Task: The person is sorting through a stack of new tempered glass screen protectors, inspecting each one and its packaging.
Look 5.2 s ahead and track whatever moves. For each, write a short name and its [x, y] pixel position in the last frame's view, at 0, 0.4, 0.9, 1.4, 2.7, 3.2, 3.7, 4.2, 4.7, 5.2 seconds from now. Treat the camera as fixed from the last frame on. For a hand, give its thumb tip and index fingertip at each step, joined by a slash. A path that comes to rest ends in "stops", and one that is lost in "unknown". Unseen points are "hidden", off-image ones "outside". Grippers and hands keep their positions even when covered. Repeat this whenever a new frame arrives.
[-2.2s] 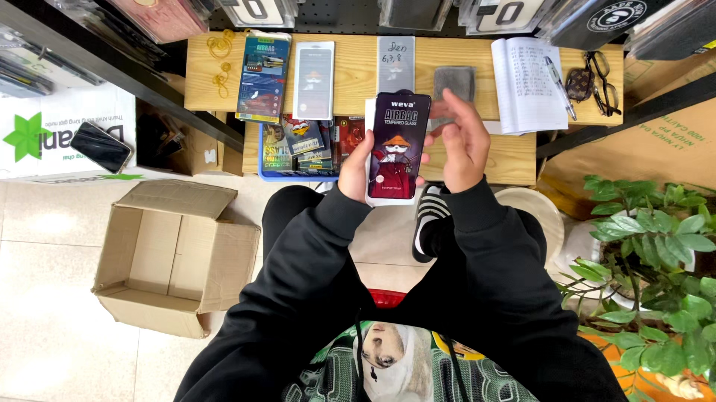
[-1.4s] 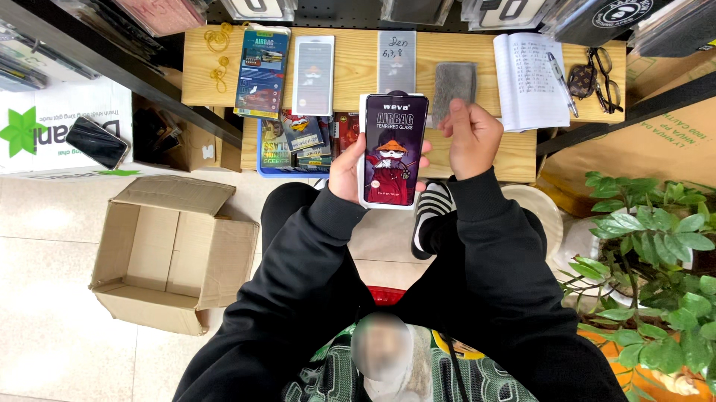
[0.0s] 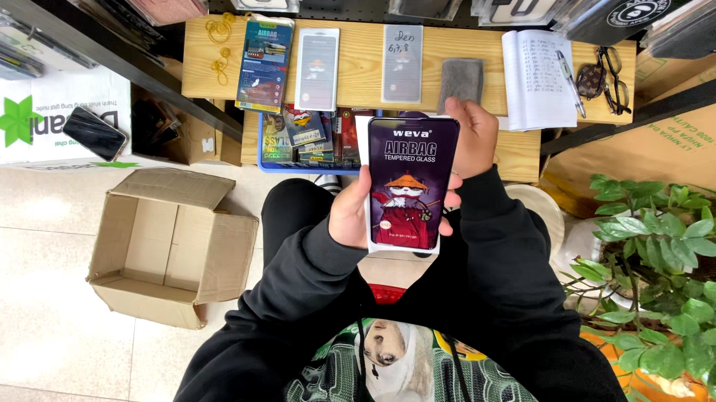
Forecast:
purple printed glass screen protector: [409, 182] [411, 155] [432, 177] [455, 142] [500, 121] [475, 132] [466, 121] [422, 152] [408, 162] [381, 125]
translucent white sleeve: [365, 162] [384, 127] [406, 159] [386, 139] [411, 155] [407, 179] [421, 190] [417, 170] [407, 162] [381, 124]
left hand: [368, 166]/[439, 166] [382, 134]/[425, 136] [411, 148]/[452, 169] [369, 122]/[377, 127] [406, 157]/[398, 158] [411, 165]/[407, 161] [421, 165]/[422, 161] [411, 142]/[408, 140] [403, 136]/[400, 135] [354, 108]/[352, 102]
right hand: [449, 98]/[450, 127] [479, 126]/[450, 84] [487, 161]/[412, 120] [497, 118]/[449, 83] [571, 89]/[516, 62] [531, 91]/[471, 75] [525, 92]/[483, 62] [460, 110]/[426, 94] [427, 125]/[415, 119] [391, 167]/[393, 160]

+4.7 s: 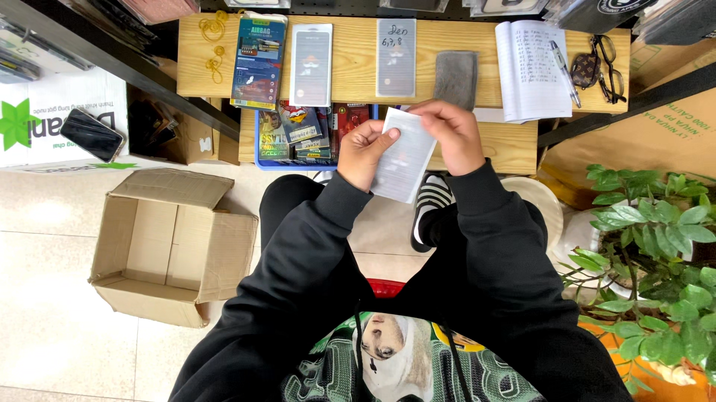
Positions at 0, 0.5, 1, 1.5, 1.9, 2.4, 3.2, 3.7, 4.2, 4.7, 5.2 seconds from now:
purple printed glass screen protector: [404, 155] [377, 120] [412, 121] [407, 118] [400, 113] [395, 121] [407, 123] [395, 116] [409, 95] [391, 67] [393, 55]
translucent white sleeve: [403, 155] [377, 118] [412, 121] [407, 118] [400, 113] [395, 121] [407, 123] [395, 116] [409, 95] [391, 67] [393, 55]
left hand: [398, 130]/[395, 129] [349, 103]/[347, 96] [398, 130]/[377, 102] [390, 123]/[368, 105] [364, 112]/[360, 103] [355, 112]/[358, 93] [393, 128]/[368, 102] [370, 110]/[360, 99] [366, 114]/[338, 88] [383, 128]/[379, 116] [387, 131]/[385, 120]
right hand: [421, 117]/[410, 112] [387, 161]/[388, 154] [405, 127]/[444, 112] [407, 123]/[436, 116] [429, 118]/[436, 122] [421, 123]/[423, 104] [399, 125]/[440, 115] [420, 120]/[425, 116] [435, 110]/[434, 105] [392, 99]/[388, 81] [393, 96]/[390, 76]

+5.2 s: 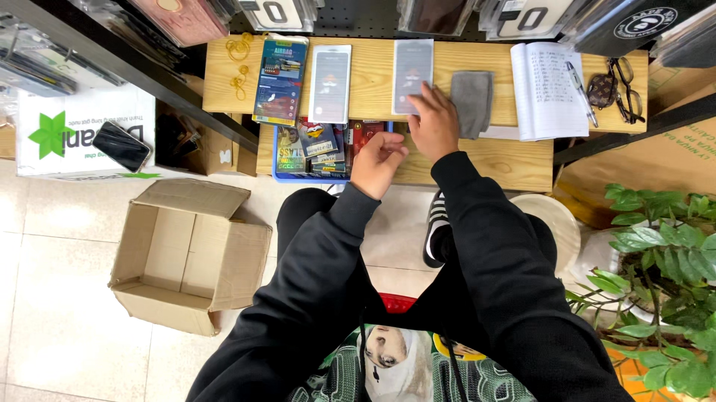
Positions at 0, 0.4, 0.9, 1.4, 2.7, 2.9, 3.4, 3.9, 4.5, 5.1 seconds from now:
white-edged printed glass screen protector: [330, 84] [330, 84] [332, 86] [386, 111] [368, 99] [372, 101] [371, 102] [363, 103] [392, 112] [390, 146]
translucent white sleeve: [330, 84] [330, 84] [332, 86] [387, 110] [368, 98] [372, 100] [371, 101] [363, 102] [391, 108] [389, 145]
left hand: [405, 151]/[403, 139] [361, 120]/[355, 120] [328, 113]/[325, 125] [382, 140]/[376, 139] [366, 111]/[389, 101] [370, 111]/[395, 102] [367, 111]/[396, 103] [361, 114]/[385, 105] [384, 133]/[395, 124] [378, 124]/[412, 126]
right hand: [411, 116]/[409, 97] [417, 114]/[417, 100] [409, 154]/[407, 149] [406, 148]/[407, 137] [364, 218]/[364, 204] [360, 216]/[365, 213] [372, 198]/[376, 199] [393, 198]/[385, 197] [426, 155]/[418, 156] [400, 181]/[400, 178]

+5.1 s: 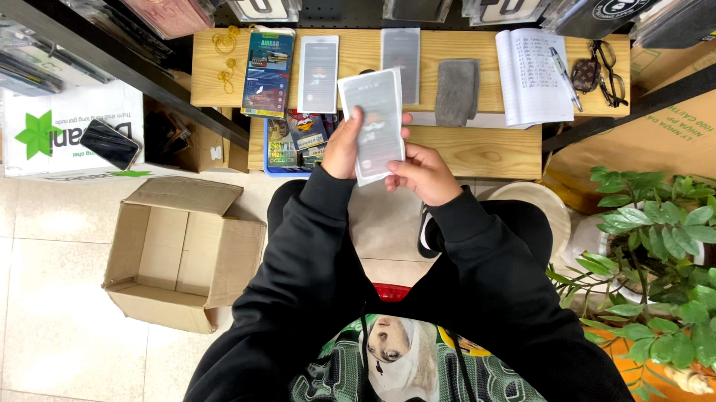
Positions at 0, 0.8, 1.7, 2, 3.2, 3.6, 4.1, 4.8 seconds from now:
white-edged printed glass screen protector: [374, 126] [429, 165] [439, 154] [418, 170] [397, 159] [373, 140] [366, 135] [375, 144]
translucent white sleeve: [373, 125] [422, 184] [414, 221] [410, 228] [390, 212] [371, 195] [363, 192] [373, 199]
left hand: [361, 105]/[396, 108] [420, 166]/[443, 171] [407, 150]/[459, 166] [399, 144]/[444, 154] [375, 129]/[410, 125] [348, 109]/[399, 104] [339, 104]/[389, 107] [351, 111]/[396, 112]
right hand: [387, 164]/[387, 162] [478, 136]/[433, 100] [484, 106]/[454, 85] [456, 120]/[430, 105] [419, 148]/[418, 101] [381, 188]/[365, 148] [371, 210]/[349, 173] [401, 196]/[380, 145]

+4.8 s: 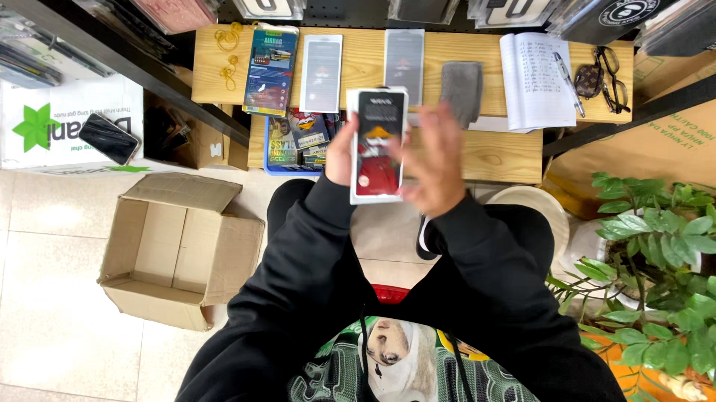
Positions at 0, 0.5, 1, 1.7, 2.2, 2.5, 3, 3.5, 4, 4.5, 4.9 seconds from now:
white-edged printed glass screen protector: [378, 144] [371, 135] [390, 149] [402, 163] [400, 158] [398, 156] [392, 148] [358, 121] [360, 115] [372, 123] [365, 122]
translucent white sleeve: [375, 200] [351, 193] [369, 203] [379, 211] [385, 209] [386, 210] [406, 194] [379, 137] [364, 176] stops
left hand: [354, 111]/[400, 113] [339, 104]/[393, 111] [372, 114]/[409, 121] [393, 138]/[421, 141] [388, 128]/[414, 129] [372, 123]/[408, 123] [381, 120]/[406, 125] [338, 99]/[381, 103] [329, 88]/[378, 83] [338, 95]/[358, 74] [331, 96]/[356, 72]
right hand: [402, 198]/[383, 145] [371, 229]/[344, 192] [383, 200]/[362, 161] [424, 158]/[433, 103] [420, 150]/[423, 99] [418, 154]/[432, 96] [419, 185]/[414, 117] [390, 230]/[370, 178] [396, 215]/[379, 165] [384, 218]/[365, 169] [400, 210]/[380, 166]

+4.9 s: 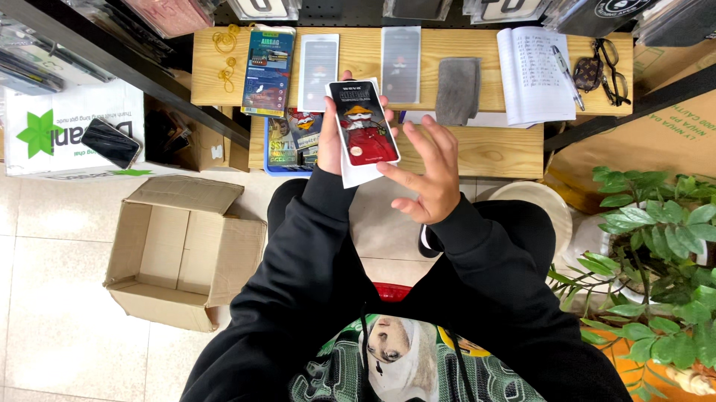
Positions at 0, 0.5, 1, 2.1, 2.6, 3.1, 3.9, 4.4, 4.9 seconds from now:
white-edged printed glass screen protector: [362, 123] [353, 122] [365, 130] [410, 162] [411, 146] [439, 155] stops
translucent white sleeve: [358, 173] [358, 172] [350, 164] [394, 161] [398, 153] [384, 147] stops
left hand: [327, 98]/[352, 73] [317, 97]/[343, 75] [341, 101]/[355, 78] [426, 168]/[413, 109] [426, 176]/[394, 99] [395, 141]/[397, 111] [404, 136]/[400, 121] stops
right hand: [397, 210]/[377, 166] [404, 203]/[387, 159] [387, 219]/[362, 181] [426, 153]/[413, 115] [409, 157]/[415, 105] [484, 116]/[422, 102] [488, 110]/[410, 111] stops

